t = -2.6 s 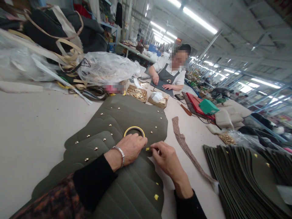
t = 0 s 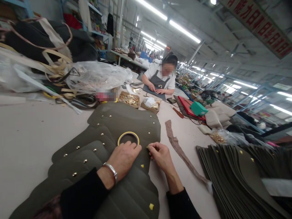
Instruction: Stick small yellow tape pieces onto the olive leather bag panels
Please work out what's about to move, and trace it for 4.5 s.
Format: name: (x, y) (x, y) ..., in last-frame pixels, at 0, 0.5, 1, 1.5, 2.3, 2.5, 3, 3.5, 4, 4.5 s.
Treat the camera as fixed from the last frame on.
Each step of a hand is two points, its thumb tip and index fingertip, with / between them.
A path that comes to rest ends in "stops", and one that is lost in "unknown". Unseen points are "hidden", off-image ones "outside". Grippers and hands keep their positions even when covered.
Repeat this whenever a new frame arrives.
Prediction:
yellow tape roll: (128, 142) (128, 143) (127, 143) (130, 140) (131, 143) (132, 144) (130, 140) (123, 145) (124, 148) (124, 148)
left hand: (134, 152)/(138, 153) (134, 152)/(137, 155) (135, 151)/(137, 153) (138, 149)/(146, 141) (139, 150)/(140, 152) (142, 151)/(140, 155) (138, 149)/(139, 151) (133, 155)/(134, 158) (133, 158)/(135, 160) (135, 157)/(135, 160)
right hand: (149, 146)/(148, 150) (152, 146)/(151, 142) (150, 147)/(147, 148) (151, 149)/(148, 150) (147, 152)/(143, 153) (150, 147)/(148, 148) (151, 144)/(149, 146) (146, 159)/(148, 161) (146, 162)/(144, 163) (147, 164)/(143, 166)

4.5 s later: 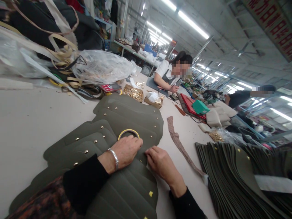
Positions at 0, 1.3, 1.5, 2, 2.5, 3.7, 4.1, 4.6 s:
yellow tape roll: (129, 138) (143, 134) (141, 134) (135, 131) (135, 133) (145, 134) stops
left hand: (138, 147)/(139, 150) (149, 141)/(152, 138) (148, 138)/(149, 141) (141, 141)/(143, 143) (141, 142)/(143, 144) (152, 139)/(157, 130) (150, 142)/(154, 136) (152, 141)/(151, 145)
right hand: (149, 154)/(146, 156) (157, 142)/(153, 144) (157, 140)/(153, 142) (155, 137)/(152, 139) (153, 137)/(151, 134) (158, 141)/(155, 139) (156, 141)/(152, 143) (158, 137)/(157, 140)

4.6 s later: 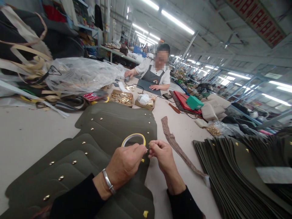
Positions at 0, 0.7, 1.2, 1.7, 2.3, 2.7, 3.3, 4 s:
left hand: (142, 151)/(141, 156) (136, 151)/(139, 154) (135, 151)/(139, 154) (139, 152)/(142, 154) (141, 153)/(148, 140) (140, 150)/(141, 153) (135, 153)/(138, 155) (134, 154)/(138, 156)
right hand: (150, 145)/(149, 148) (149, 150)/(145, 152) (149, 152)/(145, 154) (148, 161)/(146, 165) (148, 151)/(145, 151) (148, 151)/(144, 153) (150, 145)/(149, 147) (152, 144)/(151, 141)

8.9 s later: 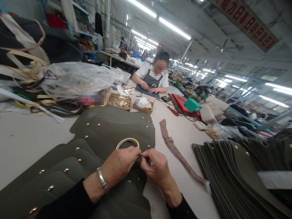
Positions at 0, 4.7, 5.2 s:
right hand: (146, 157)/(141, 159) (148, 156)/(145, 157) (204, 160)/(198, 154)

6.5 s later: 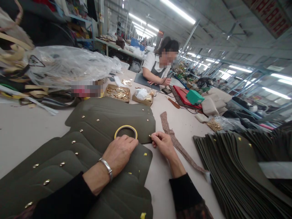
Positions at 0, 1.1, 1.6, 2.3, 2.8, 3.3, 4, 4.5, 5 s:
yellow tape roll: (125, 135) (127, 133) (131, 138) (130, 140) (129, 137) (129, 137) (128, 137) (131, 135) hidden
small yellow tape piece: (151, 136) (148, 134) hidden hidden hidden (148, 153) stops
left hand: (133, 146)/(134, 149) (134, 145)/(136, 147) (137, 147)/(142, 146) (139, 147)/(143, 133) (138, 144)/(139, 145) (139, 146)/(140, 147) (133, 149)/(136, 152) (132, 148)/(136, 152) unknown
right hand: (153, 135)/(152, 139) (150, 135)/(148, 136) (150, 153)/(148, 156) (144, 145)/(141, 143) (147, 145)/(142, 147) (150, 137)/(150, 139) (149, 135)/(148, 138) (152, 137)/(149, 138) (148, 138)/(146, 138)

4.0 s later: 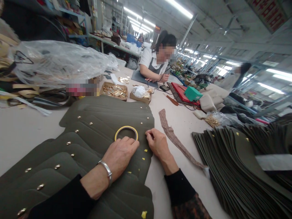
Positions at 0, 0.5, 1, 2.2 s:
right hand: (148, 133)/(146, 136) (151, 135)/(147, 136) (146, 136)/(144, 137) (144, 141)/(140, 144)

